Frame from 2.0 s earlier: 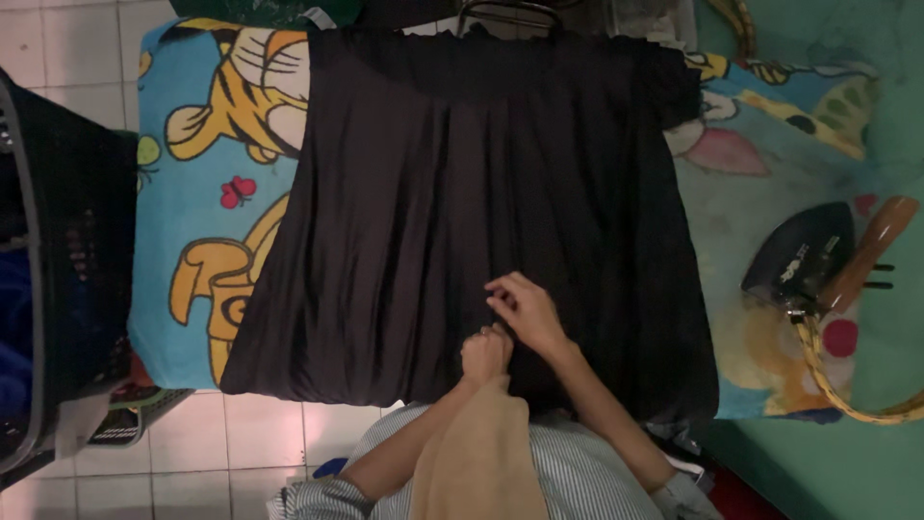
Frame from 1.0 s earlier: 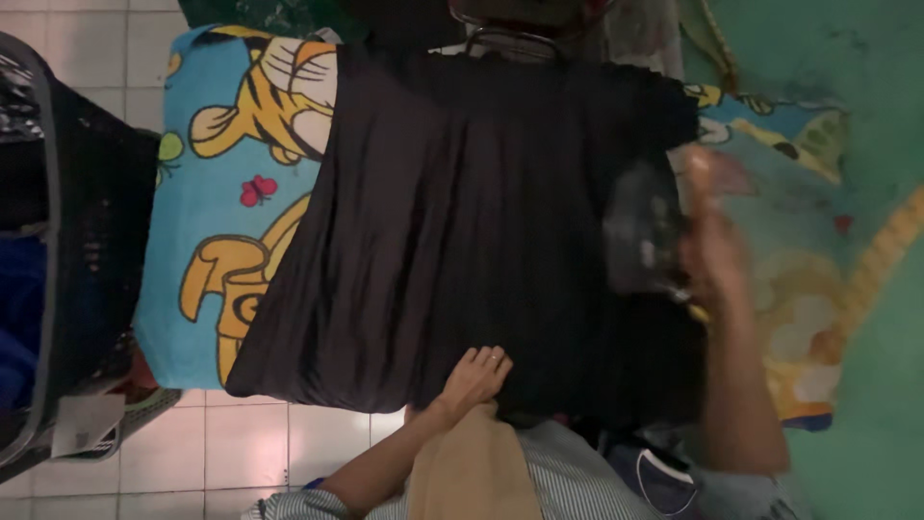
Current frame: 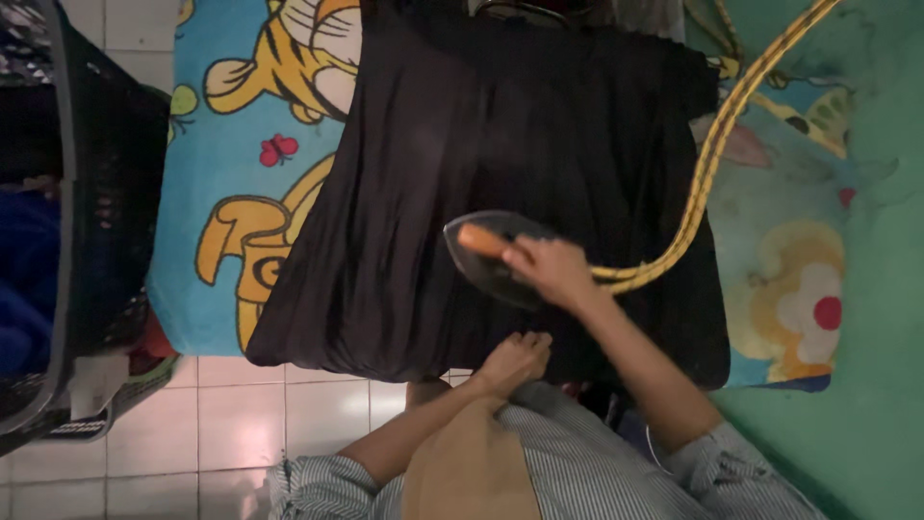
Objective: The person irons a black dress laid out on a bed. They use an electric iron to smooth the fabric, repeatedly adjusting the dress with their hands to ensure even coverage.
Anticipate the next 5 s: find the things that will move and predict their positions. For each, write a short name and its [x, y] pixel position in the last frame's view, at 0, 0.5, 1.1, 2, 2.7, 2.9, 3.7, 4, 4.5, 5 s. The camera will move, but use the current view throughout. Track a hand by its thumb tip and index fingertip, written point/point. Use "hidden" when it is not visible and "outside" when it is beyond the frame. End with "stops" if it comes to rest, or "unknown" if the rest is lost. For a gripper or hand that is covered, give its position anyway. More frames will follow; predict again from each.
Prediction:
black dress: [513, 199] [513, 199] [513, 199] [526, 174] [509, 197] [499, 196] [497, 199] [500, 199] [497, 201] [509, 208]
iron with wooden handle and yellow cord: [505, 257] [577, 284] [788, 296] [792, 270] [792, 270] [792, 270] [792, 270] [793, 264] [801, 265] [804, 272]
left hand: [535, 359]/[533, 356] [543, 396]/[547, 388] [553, 283]/[568, 275] [538, 296]/[554, 295] [543, 303]/[550, 300] [542, 307]/[548, 303] [517, 353]/[507, 345] [462, 338]/[445, 337] [446, 355]/[434, 357] [489, 340]/[476, 342]
right hand: [507, 253]/[520, 245] [592, 276]/[597, 277] [828, 284]/[807, 300] [682, 349]/[691, 353] [594, 371]/[603, 374] [599, 382]/[601, 385] [648, 320]/[650, 323] [819, 270]/[851, 259] [834, 270]/[853, 257] [837, 270]/[845, 261]

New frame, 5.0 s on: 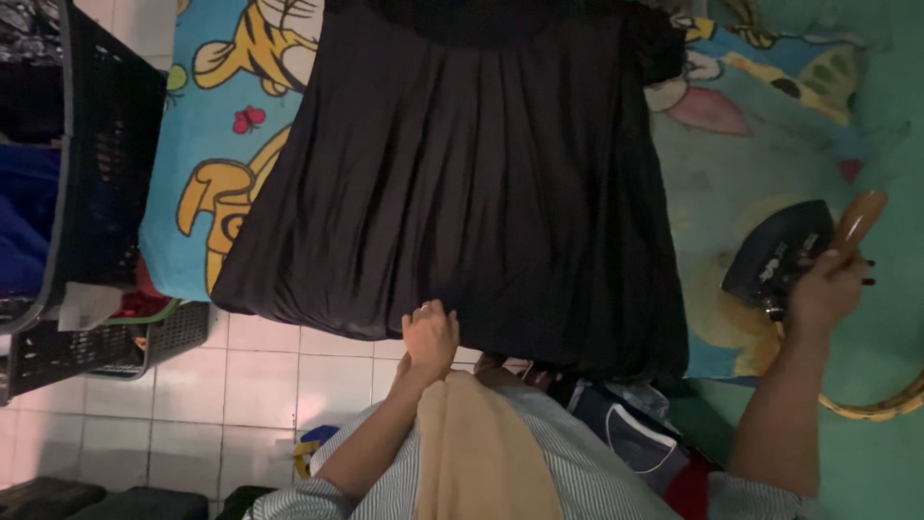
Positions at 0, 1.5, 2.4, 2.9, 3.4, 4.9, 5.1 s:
left hand: [454, 310]/[441, 312] [499, 326]/[487, 326] [452, 307]/[439, 313] [450, 322]/[441, 322] [450, 326]/[447, 326] [523, 253]/[510, 252] [516, 255]/[508, 249]
right hand: [833, 254]/[845, 245] [835, 250]/[848, 237] [761, 254]/[810, 251] [483, 324]/[498, 326] [500, 323]/[514, 330] [812, 273]/[837, 278] [813, 272]/[832, 276]

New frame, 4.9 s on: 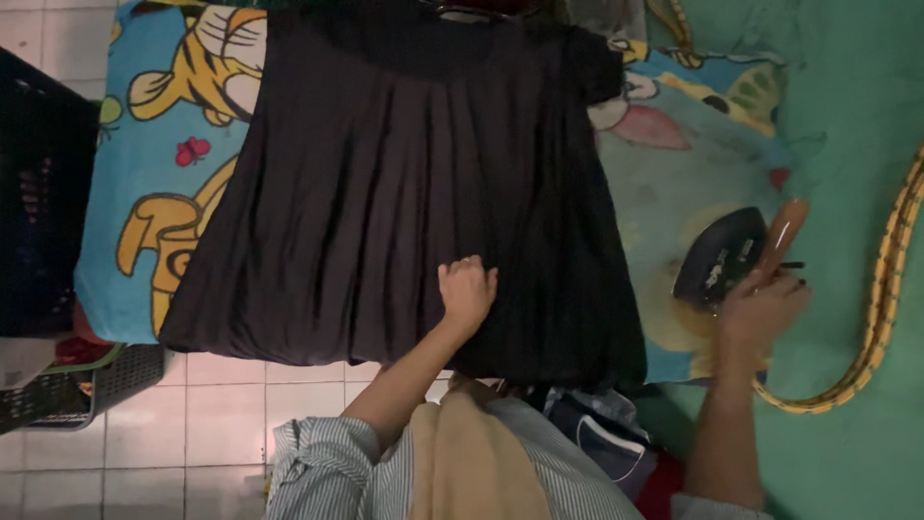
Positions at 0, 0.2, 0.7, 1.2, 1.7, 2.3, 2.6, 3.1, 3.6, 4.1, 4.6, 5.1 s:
black dress: [419, 199] [421, 193] [417, 222] [415, 287] stops
iron with wooden handle and yellow cord: [739, 257] [739, 250] [739, 255] [584, 237] [407, 353] [416, 203] [379, 332] [493, 310] [632, 294] [742, 272] [802, 218] [810, 196]
left hand: [491, 270]/[478, 270] [484, 272]/[476, 266] [512, 309]/[508, 305] [441, 395]/[442, 358] [369, 406]/[360, 399] [379, 375]/[371, 378] [354, 387]/[353, 390] [226, 375]/[232, 383] [331, 299]/[333, 307] [389, 274]/[388, 281] [404, 276]/[402, 285] [327, 240]/[286, 236]
right hand: [758, 271]/[779, 274] [758, 269]/[774, 272] [771, 249]/[772, 256] [625, 218]/[612, 242] [404, 353]/[422, 352] [419, 186]/[436, 205] [377, 339]/[395, 324] [506, 307]/[511, 313] [665, 293]/[646, 312] [785, 268]/[753, 288] [851, 202]/[814, 227] [822, 178]/[874, 191]

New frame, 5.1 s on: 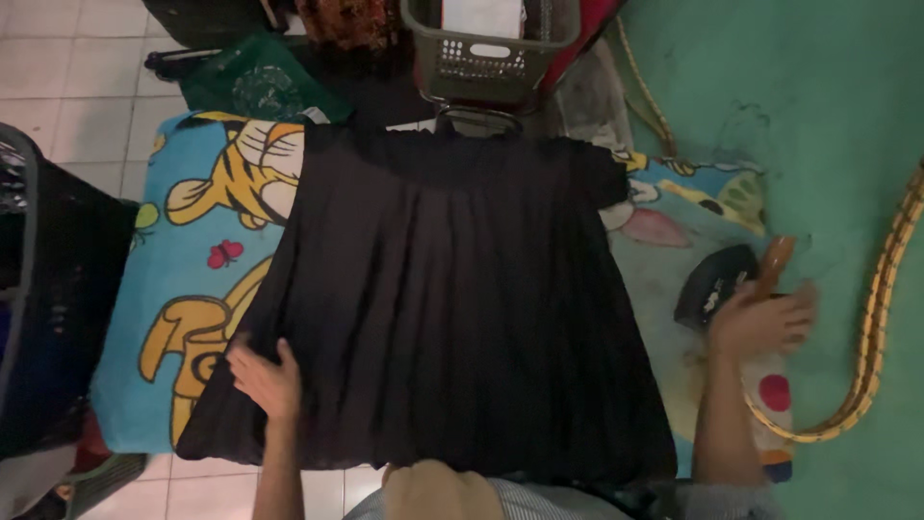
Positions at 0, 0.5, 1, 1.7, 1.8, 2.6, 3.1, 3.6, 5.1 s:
black dress: [440, 303] [447, 304] [454, 307] [447, 323] [463, 309] [459, 294] [457, 295] [450, 314] [470, 355]
iron with wooden handle and yellow cord: [733, 289] [733, 289] [733, 289] [730, 324] [727, 315] [399, 173] [421, 183] [503, 185] [747, 323]
left hand: [289, 339]/[251, 335] [279, 345]/[272, 330] [288, 405]/[281, 395] [316, 205]/[280, 196] [334, 191]/[290, 179] [315, 170]/[302, 166] [331, 144]/[324, 139] [360, 144]/[352, 133] [321, 253]/[298, 248]
right hand: [737, 280]/[786, 292] [631, 361]/[648, 357] [628, 413]/[659, 400] [777, 297]/[755, 310] [782, 289]/[752, 307] [402, 152]/[416, 167] [443, 159]/[451, 181] [524, 160]/[530, 185] [789, 329]/[858, 360]

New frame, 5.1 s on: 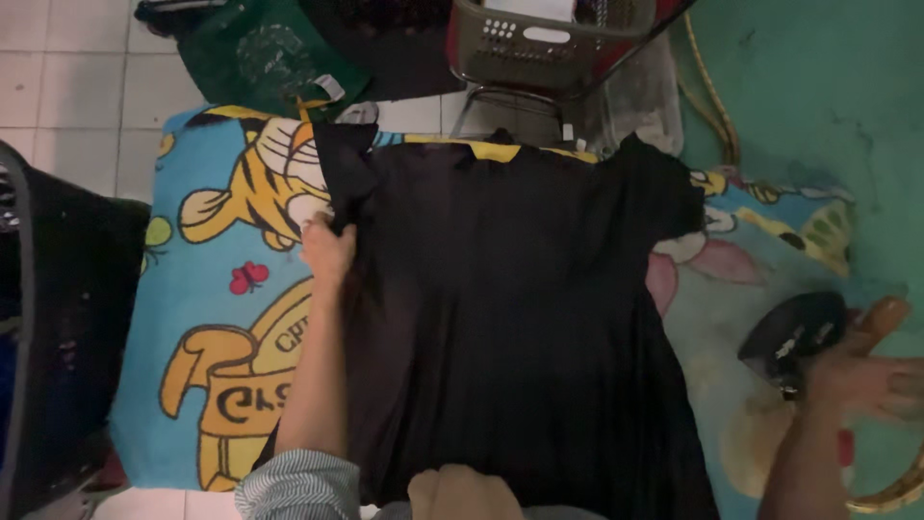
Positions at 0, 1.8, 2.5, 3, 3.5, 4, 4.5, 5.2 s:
black dress: [505, 339] [521, 189] [466, 277] [502, 304] [501, 299] [504, 301] [509, 295] [497, 272]
right hand: [861, 326]/outside outside [661, 375]/[708, 377] [845, 438]/[864, 442] [678, 419]/[692, 424] [739, 437]/[791, 461] [787, 470]/[809, 477] [732, 347]/[745, 343]

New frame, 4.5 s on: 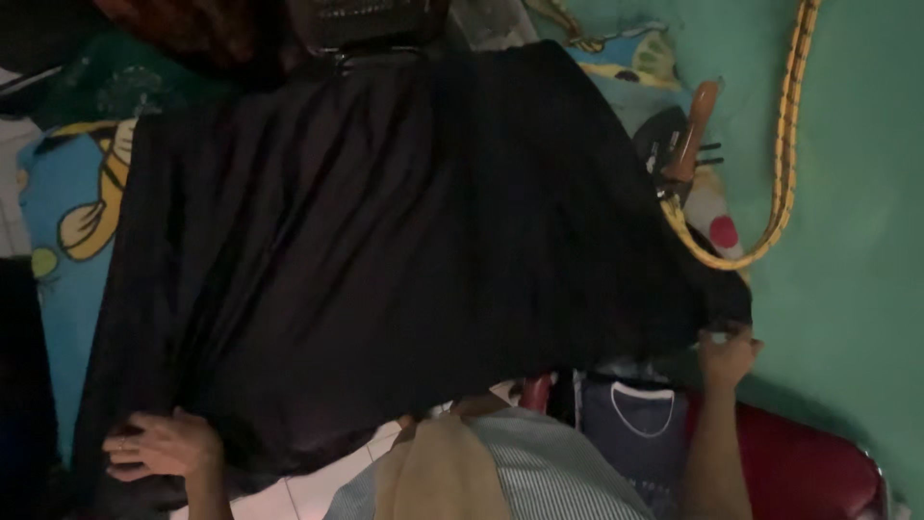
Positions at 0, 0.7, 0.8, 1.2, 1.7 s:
black dress: [397, 260] [374, 243] stops
iron with wooden handle and yellow cord: [676, 144] [676, 144] [676, 144] [668, 161] [695, 249]
left hand: [171, 403]/[137, 415] [396, 305]/[372, 274] [396, 312]/[373, 282] [403, 314]/[383, 285] [387, 214]/[362, 199]
right hand: [708, 318]/[728, 317] [620, 229]/[631, 221] [655, 180]/[673, 173] [678, 155]/[676, 168] [727, 232]/[732, 251]

